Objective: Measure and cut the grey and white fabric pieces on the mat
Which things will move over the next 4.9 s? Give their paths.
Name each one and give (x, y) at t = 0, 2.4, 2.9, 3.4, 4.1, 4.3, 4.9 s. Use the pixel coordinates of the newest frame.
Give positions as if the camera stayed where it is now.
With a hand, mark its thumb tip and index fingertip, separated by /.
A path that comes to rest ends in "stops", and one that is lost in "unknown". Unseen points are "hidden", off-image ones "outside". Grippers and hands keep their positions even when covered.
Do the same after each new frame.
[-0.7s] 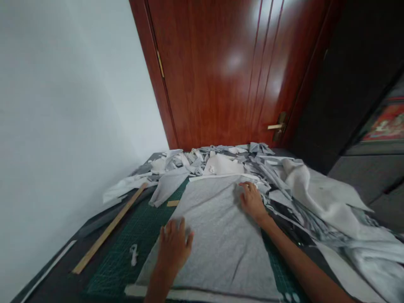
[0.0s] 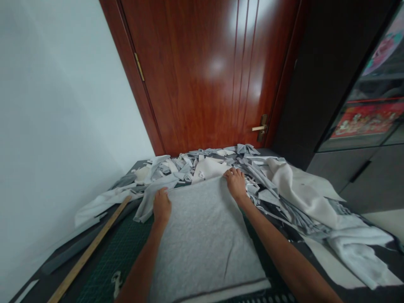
grey fabric piece with white edges: (202, 231) (201, 255) (202, 259) (204, 261) (207, 287) (205, 272) (202, 259)
right hand: (226, 175)/(224, 175) (226, 194)/(222, 191) (226, 195)/(222, 191) (226, 202)/(224, 204) (230, 243)/(223, 243) (225, 214)/(218, 210) (217, 196)/(214, 194)

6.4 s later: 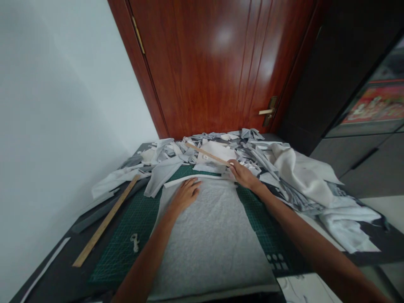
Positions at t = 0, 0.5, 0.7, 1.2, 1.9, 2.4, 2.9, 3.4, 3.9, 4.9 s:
grey fabric piece with white edges: (208, 231) (209, 223) (206, 224) (206, 224) (206, 223) (210, 204) (211, 202) (212, 207) (206, 213) (208, 216)
short wooden ruler: (210, 156) (211, 198) (212, 202) (209, 216) (209, 244) (215, 212) (215, 207) (217, 215) (210, 216) (202, 237)
left hand: (196, 189)/(201, 182) (192, 176)/(198, 172) (185, 184)/(191, 182) (187, 222)/(191, 223) (178, 252)/(188, 234) (194, 218)/(199, 205) (192, 217)/(197, 205) (211, 247)/(218, 229) outside/(228, 273) (185, 246)/(191, 238)
right hand: (230, 168)/(226, 164) (236, 198)/(230, 194) (235, 203)/(230, 198) (233, 215)/(226, 210) (239, 247)/(227, 238) (241, 212)/(231, 206) (243, 258)/(231, 246) (238, 223)/(228, 223) (231, 217)/(225, 210) (223, 240)/(218, 235)

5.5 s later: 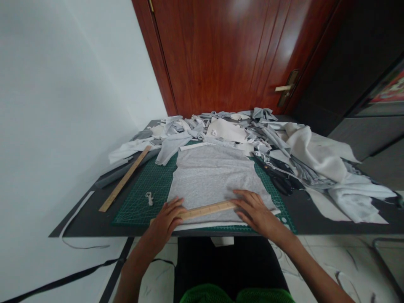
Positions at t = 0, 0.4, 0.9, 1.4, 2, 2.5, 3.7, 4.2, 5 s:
grey fabric piece with white edges: (217, 182) (219, 175) (221, 164) (217, 170) (215, 176) stops
short wooden ruler: (201, 211) (210, 196) (212, 182) (205, 196) (200, 204) (202, 200) (200, 197) (200, 203) (209, 201)
left hand: (180, 217)/(187, 213) (191, 200)/(197, 197) (195, 183)/(200, 182) (187, 183)/(191, 180) (188, 190)/(183, 180) (179, 197)/(180, 183) (179, 211)/(186, 203) (175, 211)/(188, 202) (178, 209)/(189, 201)
right hand: (239, 213)/(231, 204) (245, 211)/(241, 211) (219, 198)/(213, 192) (245, 189)/(237, 192) (223, 205)/(219, 198) (239, 210)/(231, 205) (226, 201)/(218, 195) (224, 205)/(219, 200) (247, 202)/(243, 198)

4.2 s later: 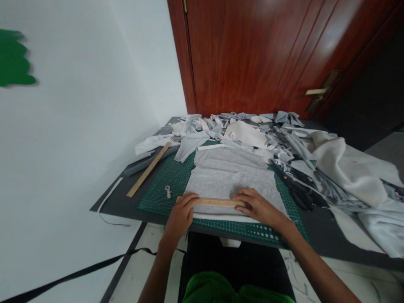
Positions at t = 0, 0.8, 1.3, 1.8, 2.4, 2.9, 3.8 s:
short wooden ruler: (213, 202) (222, 201) (235, 188) (211, 170) (201, 188) (227, 194) (221, 203)
left hand: (190, 206)/(203, 199) (192, 204)/(204, 198) (206, 194)/(208, 195) (228, 185)/(225, 180) (215, 187)/(206, 186) (196, 205)/(201, 202) (199, 213)/(204, 199)
right hand: (237, 208)/(232, 202) (261, 209)/(257, 204) (268, 190)/(270, 182) (234, 201)/(231, 193) (233, 212)/(229, 201) (256, 200)/(252, 195) (253, 209)/(248, 203)

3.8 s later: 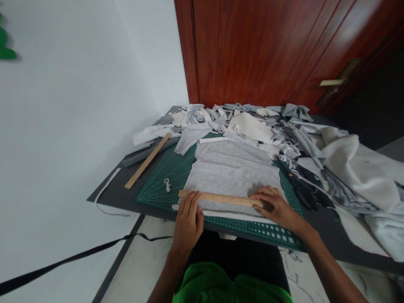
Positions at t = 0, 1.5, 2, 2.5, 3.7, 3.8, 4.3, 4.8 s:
grey fabric piece with white edges: (232, 175) (225, 188) (225, 184) (236, 182) stops
small pink tailor's chalk: hidden hidden hidden hidden hidden (270, 217) (275, 228) (277, 227)
right hand: (254, 206)/(249, 200) (215, 179)/(214, 178) (222, 158)/(220, 157) (259, 149)/(260, 152) (274, 220)/(271, 224) (275, 222)/(271, 225) (280, 235)/(275, 235) (282, 232)/(277, 233)

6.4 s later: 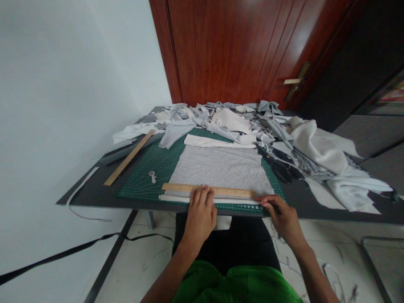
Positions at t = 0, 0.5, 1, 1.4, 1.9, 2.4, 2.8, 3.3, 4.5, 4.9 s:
small pink tailor's chalk: (259, 202) (262, 202) (212, 184) (170, 187) (170, 183) (228, 183) (248, 189) (254, 196) (232, 188) (170, 187)
left hand: (212, 203)/(218, 190) (212, 203)/(216, 193) (212, 207)/(215, 193) (216, 213)/(213, 201) (209, 220)/(213, 200) (209, 216)/(212, 200) (210, 190)/(216, 186) (217, 196)/(227, 197) (226, 214)/(225, 196) (232, 219)/(224, 201)
right hand: (264, 202)/(262, 204) (266, 201)/(264, 204) (210, 185)/(212, 186) (169, 186)/(170, 187) (168, 183)/(173, 184) (227, 182)/(228, 184) (249, 188)/(249, 191) (257, 197)/(257, 199) (232, 188)/(232, 190) (168, 187)/(168, 190)

